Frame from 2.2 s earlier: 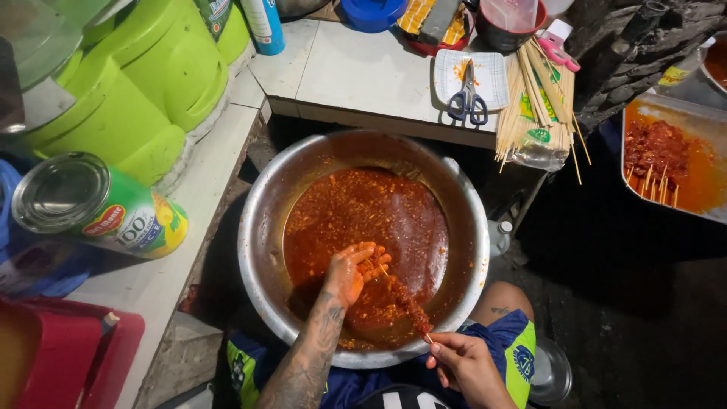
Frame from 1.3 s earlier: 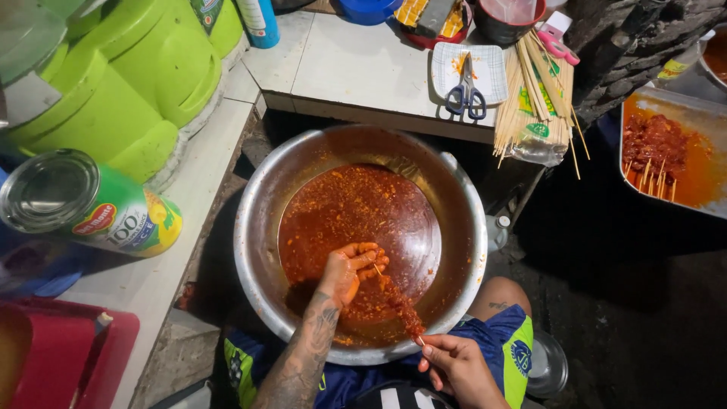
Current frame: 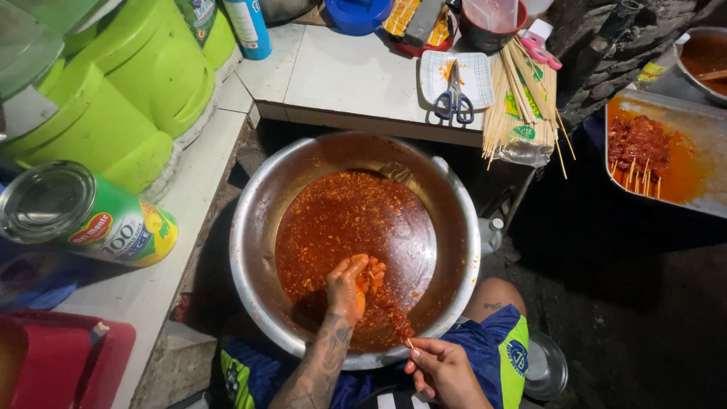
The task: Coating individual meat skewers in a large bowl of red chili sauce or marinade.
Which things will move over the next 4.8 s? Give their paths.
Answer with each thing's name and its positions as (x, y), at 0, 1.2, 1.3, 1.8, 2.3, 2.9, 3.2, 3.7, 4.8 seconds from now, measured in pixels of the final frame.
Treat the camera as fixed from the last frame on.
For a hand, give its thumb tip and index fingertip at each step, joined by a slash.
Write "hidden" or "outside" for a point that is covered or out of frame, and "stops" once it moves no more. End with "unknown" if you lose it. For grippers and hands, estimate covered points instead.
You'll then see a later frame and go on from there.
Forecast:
sauce-coated meat skewer: (393, 312) (389, 312) (389, 312) (387, 308) (378, 295) (370, 292) (371, 287) (370, 288) (378, 286)
left hand: (364, 260)/(367, 257) (370, 268)/(373, 270) (373, 269)/(375, 275) (381, 279)/(378, 274) (359, 267)/(347, 248) (379, 294)/(376, 283) (383, 295)/(380, 285) (385, 299)/(381, 289) (367, 279)/(384, 285)
right hand: (411, 351)/(402, 344) (406, 352)/(400, 349) (406, 352)/(399, 349) (406, 346)/(400, 340) (397, 332)/(392, 327) (390, 329)/(387, 323) (388, 324)/(386, 319) (385, 321)/(387, 324) (388, 316)/(389, 316)

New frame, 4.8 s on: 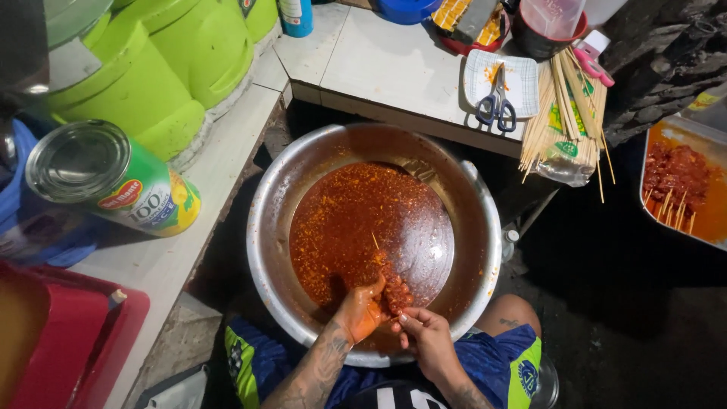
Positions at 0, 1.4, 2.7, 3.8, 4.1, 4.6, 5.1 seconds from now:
sauce-coated meat skewer: (392, 284) (390, 317) (390, 317) (390, 318) (390, 315) (389, 312) (388, 306)
left hand: (382, 275)/(397, 283) (360, 268)/(363, 262) (356, 269)/(363, 265) (354, 262)/(359, 254) (351, 265)/(358, 258) (360, 265)/(359, 257) (367, 266)/(365, 266)
right hand: (399, 316)/(400, 315) (409, 349)/(404, 354) (410, 350)/(405, 351) (408, 353)/(404, 353) (409, 348)/(405, 350) (410, 348)/(405, 346) (413, 341)/(410, 337)

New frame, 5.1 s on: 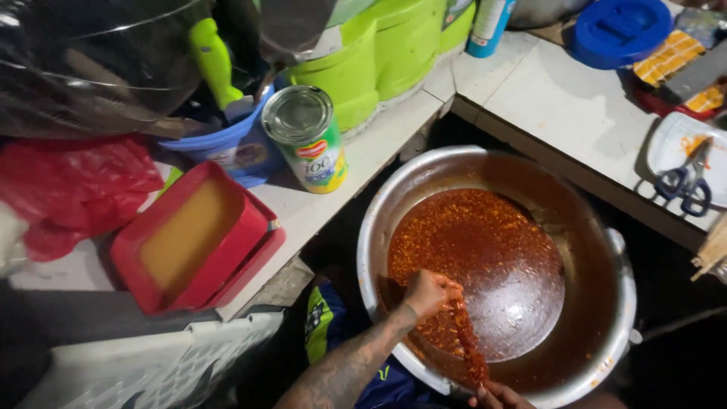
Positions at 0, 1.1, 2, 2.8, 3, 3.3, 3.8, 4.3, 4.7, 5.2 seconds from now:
sauce-coated meat skewer: (468, 341) (476, 347) (519, 353) (515, 344) (509, 341) (509, 341) (504, 347) (506, 347) (506, 344) (493, 344)
left hand: (463, 293)/(461, 291) (470, 296)/(475, 301) (469, 198)/(464, 197) (502, 272)/(500, 264) (499, 267)/(502, 261) (505, 280)/(507, 271) (505, 287)/(504, 281) (514, 295)/(516, 281) (515, 297)/(518, 283) (503, 309)/(505, 299)
right hand: (479, 388)/(476, 383) (478, 390)/(473, 387) (530, 374)/(526, 371) (519, 388)/(517, 384) (514, 391)/(511, 388) (509, 393)/(504, 386) (502, 393)/(499, 390) (503, 394)/(499, 391) (501, 385)/(497, 382) (489, 381)/(487, 380)

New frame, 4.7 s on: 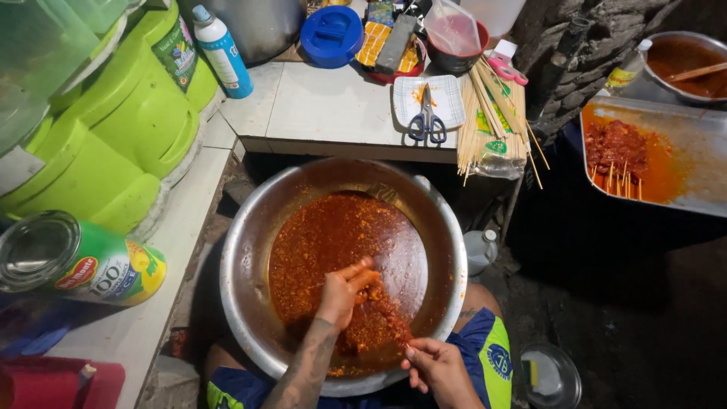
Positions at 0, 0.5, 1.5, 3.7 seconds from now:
sauce-coated meat skewer: (391, 315) (385, 321) (372, 317) (429, 286)
left hand: (373, 275)/(373, 261) (373, 289)/(372, 279) (359, 285)/(357, 278) (325, 321)/(333, 322)
right hand: (406, 350)/(403, 349) (400, 352)/(400, 352) (383, 345)/(385, 347) (447, 325)/(433, 327)

